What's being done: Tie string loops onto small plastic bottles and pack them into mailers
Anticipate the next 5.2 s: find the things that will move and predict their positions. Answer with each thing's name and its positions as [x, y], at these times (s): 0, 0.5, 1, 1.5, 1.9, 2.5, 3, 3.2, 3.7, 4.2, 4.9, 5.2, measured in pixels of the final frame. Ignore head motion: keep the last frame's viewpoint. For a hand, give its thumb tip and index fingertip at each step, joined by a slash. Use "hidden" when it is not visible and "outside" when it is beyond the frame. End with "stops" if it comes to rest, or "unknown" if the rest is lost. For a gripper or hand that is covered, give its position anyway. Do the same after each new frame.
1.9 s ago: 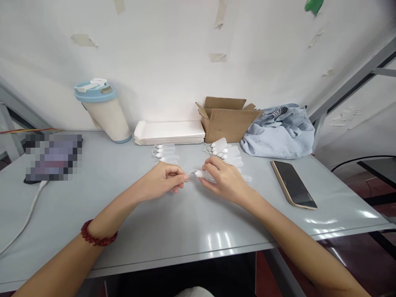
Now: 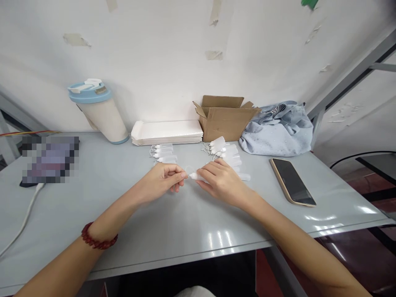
small translucent bottle with white cap and loop: [196, 176] [198, 173] [198, 173] [196, 177] [195, 179] [195, 177] [195, 177] [195, 179] [194, 179] [195, 178] [193, 172] [164, 146]
left hand: [189, 174]/[184, 184] [188, 171]/[182, 182] [188, 170]/[182, 182] [188, 176]/[183, 185] [189, 178]/[184, 187] [190, 174]/[185, 186] [190, 177]/[184, 186] [190, 178]/[185, 188] [191, 180]/[186, 189] [187, 180]/[185, 186] [180, 172]/[177, 176] [154, 149]/[153, 153]
right hand: [198, 178]/[201, 179] [199, 176]/[200, 175] [198, 177]/[200, 176] [198, 179]/[201, 181] [197, 182]/[199, 183] [196, 182]/[197, 181] [197, 181]/[197, 181] [197, 183]/[198, 184] [197, 183]/[197, 184] [196, 182]/[197, 182] [200, 175]/[199, 166] [219, 153]/[215, 145]

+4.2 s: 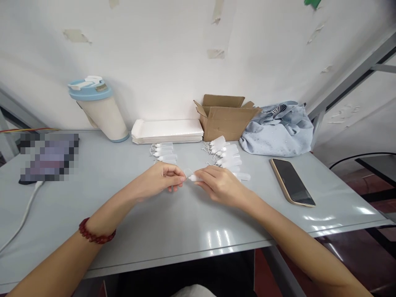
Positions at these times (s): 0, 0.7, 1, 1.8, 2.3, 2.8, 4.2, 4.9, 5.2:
small translucent bottle with white cap and loop: [195, 177] [193, 171] [164, 144] stops
small translucent bottle with white cap and loop: hidden hidden hidden [217, 151] [209, 152] [201, 159] [198, 167] [200, 163] [200, 163]
left hand: [187, 179]/[184, 185] [180, 171]/[177, 175] [154, 148]/[153, 151] [157, 150]/[158, 146] [175, 160]/[176, 156] [188, 171]/[189, 171] [187, 168]/[185, 174] [186, 165]/[184, 172] [185, 165]/[184, 172]
right hand: [196, 181]/[197, 181] [200, 174]/[199, 166] [219, 153]/[215, 144] [224, 152]/[214, 147] [214, 152]/[210, 148] [207, 156]/[204, 157] [202, 163]/[201, 165] [206, 160]/[205, 162] [206, 160]/[204, 162]

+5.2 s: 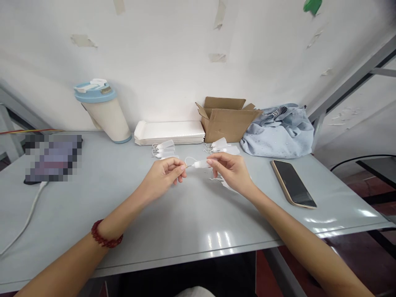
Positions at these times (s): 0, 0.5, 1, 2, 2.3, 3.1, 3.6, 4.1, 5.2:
small translucent bottle with white cap and loop: [202, 164] [200, 167] [198, 168] [199, 168] [198, 168] [200, 168] [197, 168] [168, 148] [168, 148]
left hand: [188, 166]/[186, 173] [189, 168]/[187, 174] [188, 169]/[186, 176] [188, 169]/[186, 178] [189, 169]/[186, 177] [189, 166]/[186, 177] [186, 165]/[182, 175] [156, 148]/[156, 154] [163, 153]/[163, 147]
right hand: [208, 161]/[206, 163] [205, 164]/[204, 166] [204, 166]/[203, 167] [203, 167]/[202, 167] [202, 167]/[201, 168] [204, 162]/[203, 167] [202, 166]/[201, 170] [228, 149]/[224, 145] [228, 152]/[222, 148]

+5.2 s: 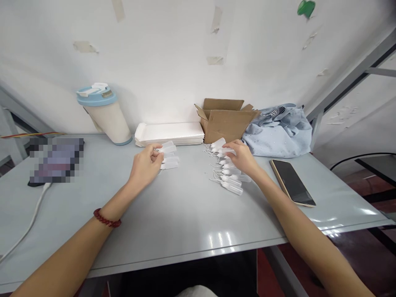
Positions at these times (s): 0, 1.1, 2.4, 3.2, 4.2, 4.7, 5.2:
small translucent bottle with white cap and loop: [228, 151] [208, 160] [204, 166] [201, 173] [204, 168] [202, 171] [203, 172]
left hand: [163, 154]/[163, 148] [189, 170]/[188, 174] [191, 174]/[193, 178] [189, 180]/[193, 186] [192, 174]/[192, 180] [191, 180]/[192, 186] [192, 181]/[193, 187]
right hand: [227, 152]/[221, 149] [211, 155]/[210, 155] [207, 160]/[207, 161] [201, 170]/[201, 169] [203, 166]/[204, 161] [204, 172]/[202, 169] [203, 173]/[201, 171]

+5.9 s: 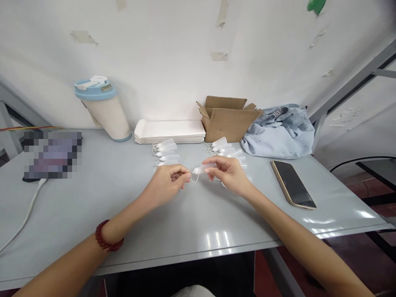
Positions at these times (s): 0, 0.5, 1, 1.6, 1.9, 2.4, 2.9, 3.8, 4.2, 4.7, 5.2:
small translucent bottle with white cap and loop: [204, 169] [193, 160] [171, 151] stops
small translucent bottle with white cap and loop: hidden hidden [232, 149] [235, 151] [230, 148] [213, 156] [209, 160] [207, 164] [204, 166] stops
left hand: [191, 175]/[191, 181] [179, 163]/[178, 167] [158, 154]/[160, 158] [157, 153]/[160, 151] [160, 153]/[163, 153] [188, 166]/[188, 171] [191, 166]/[190, 174] [190, 167]/[188, 176] stops
right hand: [204, 170]/[203, 166] [209, 160]/[208, 159] [227, 148]/[224, 146] [232, 153]/[230, 149] [233, 146]/[232, 145] [215, 156]/[214, 152] [211, 162]/[211, 156] [208, 165]/[207, 162] [205, 169]/[204, 164] stops

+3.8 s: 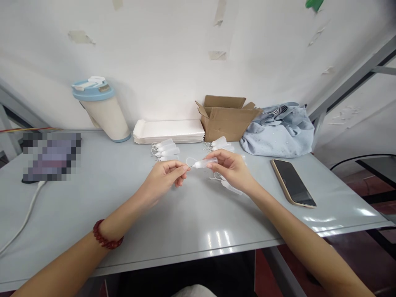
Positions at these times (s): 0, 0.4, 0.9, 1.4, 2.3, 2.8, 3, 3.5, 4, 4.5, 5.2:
small translucent bottle with white cap and loop: [205, 163] [203, 166] [202, 167] [203, 166] [169, 159] [175, 163] [175, 163] [175, 163] hidden hidden hidden
small translucent bottle with white cap and loop: hidden hidden hidden hidden [230, 160] [231, 160] [232, 161] [218, 158] [205, 165] stops
left hand: [190, 167]/[187, 176] [189, 167]/[186, 176] [188, 167]/[186, 178] [190, 167]/[185, 177] [162, 157]/[157, 164] [158, 155]/[157, 161] [163, 156]/[162, 161] [179, 162]/[178, 167] [188, 169]/[188, 177] stops
right hand: [207, 165]/[206, 161] [204, 169]/[203, 164] [203, 169]/[202, 165] [204, 168]/[204, 164] [229, 154]/[229, 155] [231, 161]/[232, 159] [232, 166]/[230, 163] [223, 159]/[220, 158] [211, 161]/[208, 163] stops

